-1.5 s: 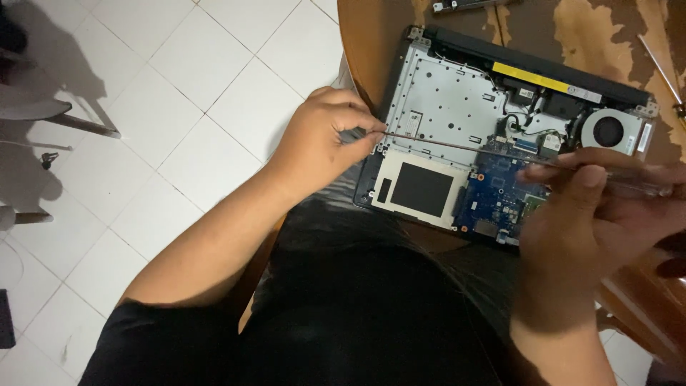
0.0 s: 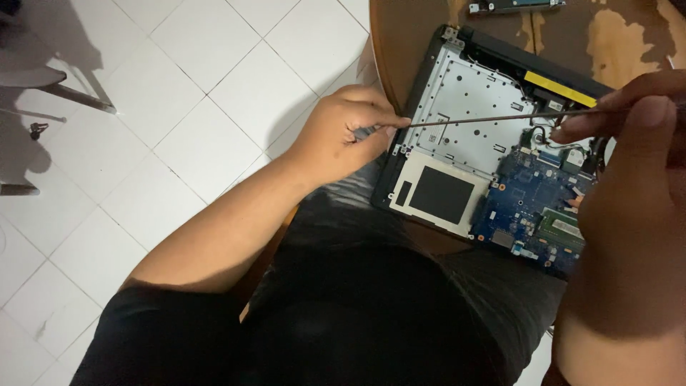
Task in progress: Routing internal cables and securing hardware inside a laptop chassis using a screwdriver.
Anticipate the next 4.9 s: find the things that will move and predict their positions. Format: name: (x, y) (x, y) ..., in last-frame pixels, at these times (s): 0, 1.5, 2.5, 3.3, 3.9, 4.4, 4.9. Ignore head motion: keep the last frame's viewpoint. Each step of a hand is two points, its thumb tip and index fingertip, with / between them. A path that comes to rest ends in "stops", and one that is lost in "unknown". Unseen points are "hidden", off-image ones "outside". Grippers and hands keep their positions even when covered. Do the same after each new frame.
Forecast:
long screwdriver with clear handle: (557, 114) (500, 66) (491, 67) (501, 70) (543, 64) (531, 54) (533, 53)
left hand: (392, 128)/(410, 124) (398, 121)/(399, 121) (416, 124)/(427, 120) (405, 122)/(423, 123) (413, 144)/(418, 94) (411, 129)/(414, 98) (412, 128)/(414, 97)
right hand: (666, 98)/(610, 111) (500, 93)/(522, 93) (521, 32)/(544, 17) (545, 58)/outside (647, 22)/(609, 32) (615, 8)/(592, 22) (604, 4)/(575, 29)

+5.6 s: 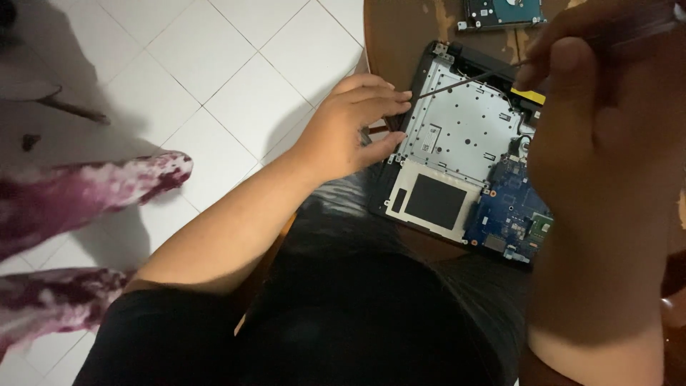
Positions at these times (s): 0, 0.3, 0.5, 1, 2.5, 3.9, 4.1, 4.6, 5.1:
long screwdriver with clear handle: (520, 64) (562, 138) (573, 185) (597, 232) (669, 262) (669, 257) (673, 260) (658, 238) (668, 165)
tiny black screw: hidden hidden hidden hidden hidden (505, 127) (502, 127) (484, 117) hidden
left hand: (405, 137)/(407, 107) (405, 139)/(413, 116) (402, 150)/(414, 141) (413, 171)/(418, 158) (456, 134)/(456, 148) (498, 126)/(500, 129) (494, 126)/(496, 126) (475, 121)/(480, 112) (434, 82)/(434, 77)
right hand: (575, 31)/(552, 45) (666, 144)/(601, 155) outside/(620, 214) (650, 269)/outside outside outside outside outside outside

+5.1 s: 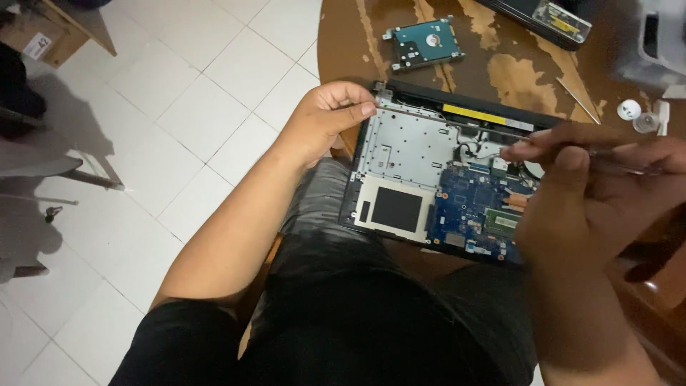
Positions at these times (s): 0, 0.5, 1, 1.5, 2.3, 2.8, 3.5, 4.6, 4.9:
long screwdriver with clear handle: (520, 138) (511, 130) (513, 142) (500, 142) (513, 152) (519, 155) (521, 161) (486, 135) (482, 134)
left hand: (374, 110)/(374, 107) (372, 104)/(377, 102) (365, 117)/(366, 107) (370, 125)/(371, 114) (375, 122)/(375, 119) (361, 107)/(369, 104) (364, 108)/(365, 124) (353, 89)/(361, 83) (355, 89)/(362, 85)
right hand: (578, 142)/(618, 154) (591, 136)/(607, 141) (605, 159)/(622, 168) (572, 152)/(594, 151) (584, 161)/(601, 166) (587, 168)/(615, 171) (590, 176)/(620, 179) (557, 154)/(589, 161) (544, 152)/(578, 162)

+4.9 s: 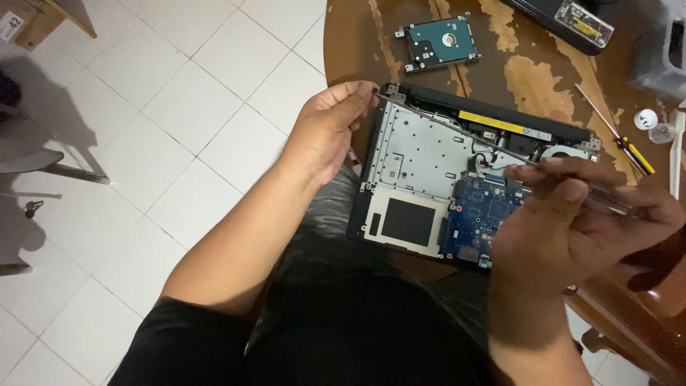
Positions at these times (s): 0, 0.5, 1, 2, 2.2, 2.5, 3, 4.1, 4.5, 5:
long screwdriver with clear handle: (512, 154) (510, 157) (509, 159) (512, 163) (513, 162) (510, 163) (511, 168) (510, 168) (505, 168) (499, 171)
tiny black screw: (375, 91) (376, 90) (374, 93) (385, 106) (385, 106) (381, 104) (384, 110) (376, 106) stops
left hand: (366, 93)/(373, 88) (366, 95)/(373, 90) (364, 96)/(371, 92) (375, 105)/(383, 104) (376, 106)/(382, 103) (372, 103)/(380, 103) (378, 111)/(377, 106) (369, 109)/(373, 103) stops
right hand: (583, 179)/(621, 192) (582, 185)/(617, 199) (575, 187)/(607, 202) (584, 186)/(618, 203) (583, 183)/(616, 201) (578, 185)/(611, 202) (573, 187)/(609, 203) (587, 197)/(622, 212) (580, 196)/(616, 212) (569, 202)/(608, 221)

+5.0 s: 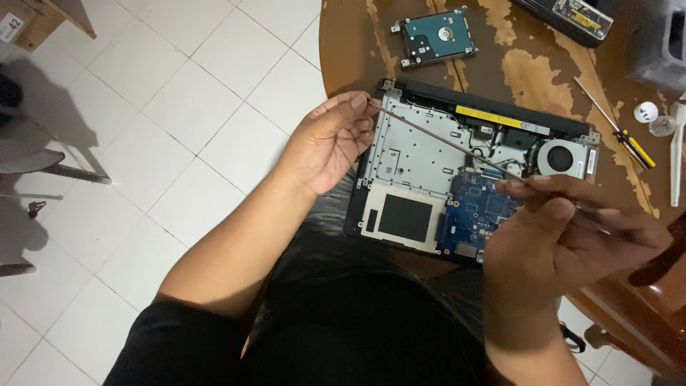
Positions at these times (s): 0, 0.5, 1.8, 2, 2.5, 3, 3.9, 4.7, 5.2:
long screwdriver with clear handle: (493, 166) (492, 169) (502, 176) (500, 175) (507, 175) (524, 173) (493, 165) (489, 162) (479, 156)
tiny black screw: (369, 101) (367, 105) (374, 111) (373, 111) (375, 115) hidden hidden hidden hidden
left hand: (360, 106)/(363, 98) (360, 107)/(356, 102) (367, 115)/(373, 105) (366, 113)/(373, 106) (364, 116)/(362, 108) (369, 120)/(377, 106) (346, 124)/(361, 109) (352, 123)/(361, 111) (363, 129)/(367, 115)
right hand: (563, 196)/(603, 215) (563, 200)/(599, 218) (578, 207)/(614, 225) (576, 208)/(614, 226) (586, 207)/(621, 224) (612, 209)/(649, 219) (582, 186)/(609, 199) (572, 184)/(595, 195) (549, 174)/(572, 178)

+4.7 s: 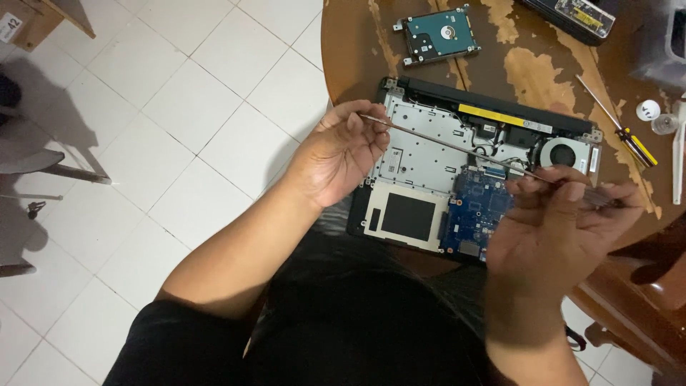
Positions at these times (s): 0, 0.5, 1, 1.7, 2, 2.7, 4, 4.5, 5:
long screwdriver with clear handle: (493, 160) (483, 154) (494, 159) (512, 165) (508, 171) (508, 177) (498, 180) (504, 180) (524, 180)
left hand: (356, 121)/(365, 109) (367, 127)/(371, 113) (380, 129)/(381, 112) (375, 119)/(379, 104) (374, 120)/(379, 104) (378, 122)/(379, 101) (377, 120)/(377, 100) (370, 119)/(376, 108) (380, 134)/(380, 140)
right hand: (577, 181)/(601, 193) (553, 172)/(576, 176) (561, 174)/(583, 180) (590, 185)/(615, 201) (586, 194)/(616, 209) (574, 200)/(613, 222) (558, 202)/(594, 226) (560, 197)/(594, 215) (589, 204)/(619, 223)

